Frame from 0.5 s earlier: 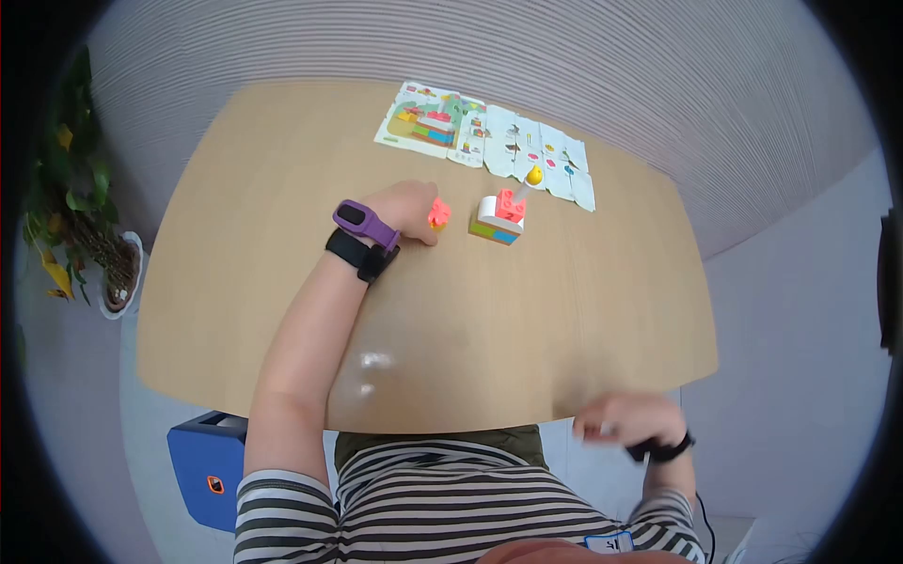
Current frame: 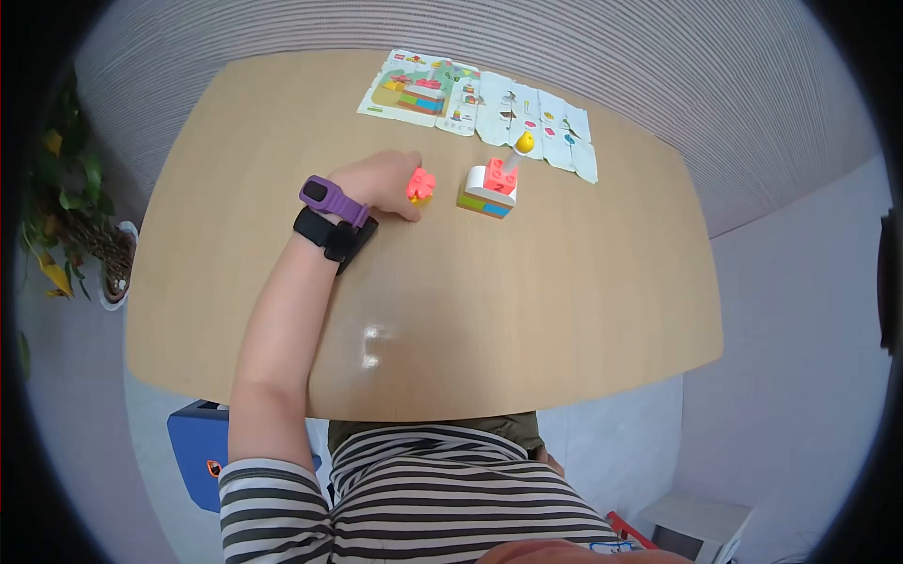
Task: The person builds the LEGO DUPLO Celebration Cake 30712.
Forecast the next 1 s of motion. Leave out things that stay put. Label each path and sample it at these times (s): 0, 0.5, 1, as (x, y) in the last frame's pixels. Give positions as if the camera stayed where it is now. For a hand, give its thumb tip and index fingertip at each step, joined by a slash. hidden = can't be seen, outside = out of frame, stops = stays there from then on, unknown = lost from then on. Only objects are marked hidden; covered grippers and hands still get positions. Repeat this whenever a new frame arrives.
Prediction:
right hand: (523, 465)/(534, 457) (524, 451)/(533, 437) (522, 462)/(531, 440)

